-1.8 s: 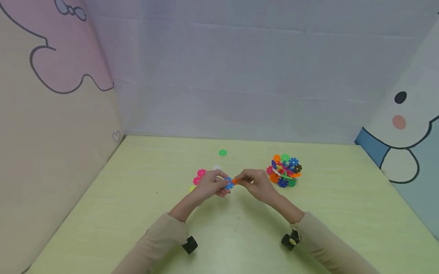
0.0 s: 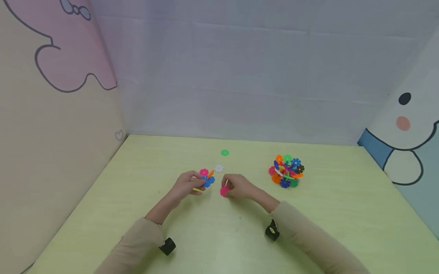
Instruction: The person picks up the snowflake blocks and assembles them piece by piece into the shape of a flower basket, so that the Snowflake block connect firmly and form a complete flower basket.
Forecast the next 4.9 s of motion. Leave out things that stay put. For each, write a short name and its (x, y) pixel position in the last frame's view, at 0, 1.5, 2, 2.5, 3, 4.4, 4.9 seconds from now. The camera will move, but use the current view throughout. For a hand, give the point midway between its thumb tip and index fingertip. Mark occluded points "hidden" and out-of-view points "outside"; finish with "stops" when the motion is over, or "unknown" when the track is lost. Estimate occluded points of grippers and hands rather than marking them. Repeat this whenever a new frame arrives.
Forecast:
blue snowflake block: (207, 183) (228, 183) (199, 182) (197, 186) (204, 185) (220, 185) (219, 187)
orange snowflake block: (211, 174) (232, 178) (204, 176) (201, 180) (208, 179) (224, 179) (224, 180)
pink snowflake block: (224, 191) (238, 172) (210, 170) (206, 174) (213, 173) (229, 174) (229, 174)
white snowflake block: (219, 168) (219, 168) (219, 168) (219, 168) (225, 174) (238, 171) (238, 171)
left hand: (203, 181) (225, 182) (197, 181) (193, 186) (200, 185) (217, 184) (222, 174)
right hand: (222, 191) (236, 170) (223, 163) (215, 168) (223, 175) (235, 172) (236, 172)

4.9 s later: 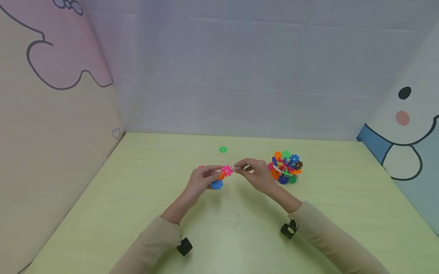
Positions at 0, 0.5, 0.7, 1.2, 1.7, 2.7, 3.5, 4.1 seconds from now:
blue snowflake block: (217, 184) (216, 187) (216, 189) (197, 185) (185, 191) (197, 193) (212, 195) (209, 197)
orange snowflake block: (222, 177) (221, 180) (221, 181) (200, 177) (189, 181) (201, 185) (216, 186) (213, 189)
pink snowflake block: (227, 171) (227, 173) (226, 174) (204, 169) (192, 175) (206, 177) (220, 178) (218, 181)
white snowflake block: (235, 168) (233, 170) (232, 171) (212, 166) (200, 171) (214, 174) (227, 175) (226, 179)
green snowflake block: (223, 149) (223, 149) (223, 149) (223, 149) (223, 149) (233, 165) (237, 172) (233, 177)
left hand: (220, 171) (224, 170) (223, 171) (202, 167) (189, 173) (202, 175) (217, 175) (216, 178)
right hand: (234, 169) (233, 171) (232, 172) (224, 151) (221, 143) (231, 165) (236, 171) (232, 175)

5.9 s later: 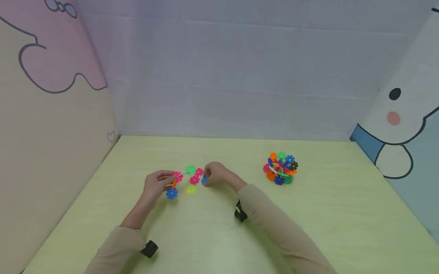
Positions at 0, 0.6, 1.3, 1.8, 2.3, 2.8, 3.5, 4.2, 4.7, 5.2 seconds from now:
blue snowflake block: (171, 193) (188, 193) (204, 198) (204, 198) (206, 197) (215, 203) (211, 205) (185, 203) (162, 205) (166, 207)
orange snowflake block: (174, 184) (191, 185) (207, 188) (207, 189) (209, 188) (215, 194) (212, 196) (185, 194) (162, 196) (166, 198)
pink snowflake block: (178, 177) (194, 178) (212, 181) (211, 181) (213, 180) (216, 186) (214, 187) (186, 186) (162, 188) (166, 189)
white snowflake block: (185, 174) (201, 173) (219, 177) (217, 177) (220, 177) (220, 179) (220, 180) (191, 180) (167, 181) (172, 183)
green snowflake block: (191, 170) (207, 169) (225, 173) (225, 173) (226, 173) (226, 173) (227, 176) (197, 173) (173, 175) (178, 177)
blue snowflake block: (205, 180) (225, 172) (237, 175) (236, 175) (237, 174) (236, 172) (234, 175) (205, 173) (181, 173) (186, 176)
left hand: (174, 175) (191, 174) (208, 179) (208, 179) (210, 177) (220, 174) (222, 173) (193, 172) (168, 172) (173, 175)
right hand: (203, 182) (222, 172) (233, 177) (231, 176) (231, 176) (233, 173) (232, 176) (217, 169) (200, 168) (201, 174)

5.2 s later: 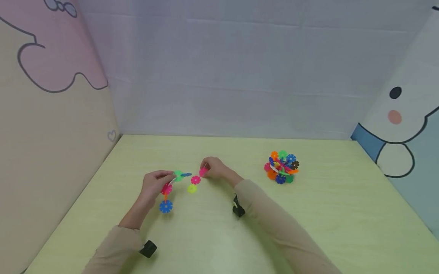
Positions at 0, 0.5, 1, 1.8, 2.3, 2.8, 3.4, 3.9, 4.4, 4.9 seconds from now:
blue snowflake block: (166, 206) (185, 207) (208, 203) (210, 202) (192, 196) (163, 194) (167, 197) (194, 201) (208, 203) (208, 204)
orange snowflake block: (166, 197) (185, 198) (208, 194) (212, 193) (192, 187) (162, 185) (166, 188) (193, 192) (206, 194) (206, 195)
pink snowflake block: (167, 189) (185, 189) (208, 185) (214, 185) (192, 179) (162, 176) (166, 179) (193, 183) (204, 184) (204, 185)
white snowflake block: (172, 182) (190, 181) (213, 178) (219, 178) (198, 172) (166, 169) (170, 172) (198, 175) (209, 176) (208, 178)
green snowflake block: (178, 176) (197, 175) (219, 172) (225, 173) (204, 166) (171, 163) (176, 166) (204, 169) (214, 169) (213, 171)
blue snowflake block: (187, 175) (205, 174) (228, 171) (233, 173) (211, 165) (178, 161) (183, 163) (212, 167) (221, 166) (220, 168)
pink snowflake block: (203, 172) (221, 174) (239, 173) (241, 173) (219, 164) (188, 159) (192, 162) (221, 166) (230, 164) (229, 165)
pink snowflake block: (195, 180) (195, 180) (195, 180) (195, 180) (195, 180) (195, 180) (208, 181) (234, 171) (240, 167) (238, 168)
left hand: (174, 174) (192, 174) (215, 171) (221, 172) (198, 165) (166, 162) (170, 165) (199, 168) (208, 169) (207, 171)
right hand: (201, 173) (218, 173) (238, 170) (240, 171) (227, 166) (197, 177) (207, 182) (230, 171) (235, 169) (236, 170)

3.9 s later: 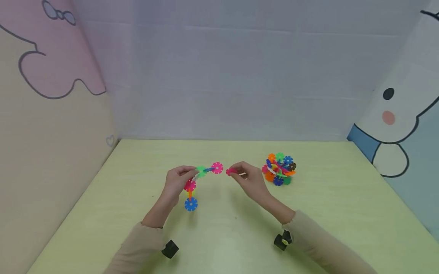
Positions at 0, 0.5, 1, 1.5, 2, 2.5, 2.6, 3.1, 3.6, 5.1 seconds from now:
blue snowflake block: (191, 204) (205, 206) (205, 207) (207, 209) (205, 206) (215, 226) (213, 226) (218, 222) (172, 212) (201, 218)
orange snowflake block: (190, 195) (203, 197) (203, 198) (204, 200) (203, 197) (211, 217) (209, 217) (212, 215) (166, 206) (197, 210)
pink snowflake block: (190, 186) (201, 187) (201, 188) (202, 191) (203, 189) (206, 208) (205, 207) (207, 206) (162, 198) (193, 202)
white snowflake block: (195, 178) (206, 179) (205, 180) (206, 183) (207, 181) (208, 198) (207, 198) (208, 196) (163, 188) (195, 192)
green snowflake block: (201, 171) (211, 172) (210, 173) (211, 175) (213, 174) (210, 188) (210, 188) (210, 186) (165, 179) (198, 182)
blue snowflake block: (209, 170) (218, 169) (217, 170) (218, 173) (219, 171) (217, 182) (217, 182) (215, 180) (170, 172) (204, 177)
pink snowflake block: (217, 167) (226, 166) (225, 167) (225, 170) (228, 169) (224, 176) (224, 176) (223, 173) (177, 167) (211, 171)
pink snowflake block: (231, 172) (236, 169) (235, 169) (235, 171) (238, 172) (232, 176) (232, 176) (230, 172) (186, 165) (219, 172)
yellow snowflake block: (191, 192) (191, 192) (191, 192) (191, 192) (191, 192) (191, 192) (191, 192) (191, 192) (191, 192) (231, 173)
left hand: (195, 171) (205, 171) (204, 173) (205, 176) (214, 171) (222, 173) (222, 172) (220, 171) (174, 163) (209, 168)
right hand: (227, 173) (233, 171) (233, 171) (233, 173) (233, 174) (230, 177) (230, 178) (226, 174) (202, 181) (229, 172)

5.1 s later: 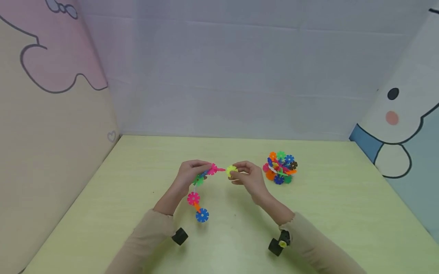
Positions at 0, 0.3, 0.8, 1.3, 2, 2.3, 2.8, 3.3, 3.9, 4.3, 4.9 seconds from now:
blue snowflake block: (202, 215) (203, 213) (209, 213) (207, 190) (206, 184) (199, 182) (193, 180) (192, 174) (201, 172) (210, 169) (217, 166)
orange snowflake block: (198, 207) (200, 205) (205, 205) (206, 182) (208, 177) (201, 175) (194, 174) (193, 168) (201, 165) (211, 162) (218, 160)
pink snowflake block: (193, 199) (197, 196) (201, 196) (205, 173) (211, 170) (203, 168) (195, 166) (193, 160) (203, 157) (212, 154) (218, 153)
white snowflake block: (195, 189) (200, 187) (203, 187) (211, 166) (218, 165) (210, 162) (202, 161) (199, 154) (209, 152) (218, 150) (225, 150)
green snowflake block: (199, 180) (204, 179) (207, 180) (217, 161) (226, 162) (218, 159) (210, 157) (206, 149) (216, 148) (227, 147) (233, 148)
blue snowflake block: (204, 174) (210, 174) (214, 175) (225, 161) (233, 164) (226, 161) (217, 159) (215, 150) (224, 148) (235, 148) (240, 151)
pink snowflake block: (212, 169) (218, 169) (221, 170) (233, 160) (242, 167) (233, 162) (225, 159) (223, 150) (232, 148) (243, 150) (248, 154)
pink snowflake block: (220, 170) (226, 172) (229, 172) (241, 168) (238, 170) (237, 171) (230, 167) (228, 157) (237, 156) (246, 158) (250, 161)
yellow snowflake block: (232, 171) (235, 173) (236, 174) (245, 172) (246, 181) (240, 176) (233, 172) (230, 163) (240, 160) (248, 163) (253, 167)
multicolored snowflake block basket: (281, 168) (281, 168) (281, 168) (281, 168) (281, 168) (281, 168) (278, 169) (254, 174) (230, 184) stops
left hand: (210, 165) (217, 165) (220, 166) (210, 171) (213, 171) (205, 168) (198, 167) (196, 160) (204, 158) (211, 156) (214, 165)
right hand: (230, 170) (233, 171) (236, 172) (242, 167) (240, 167) (267, 157) (288, 161) (262, 165) (240, 168) (245, 163) (251, 166)

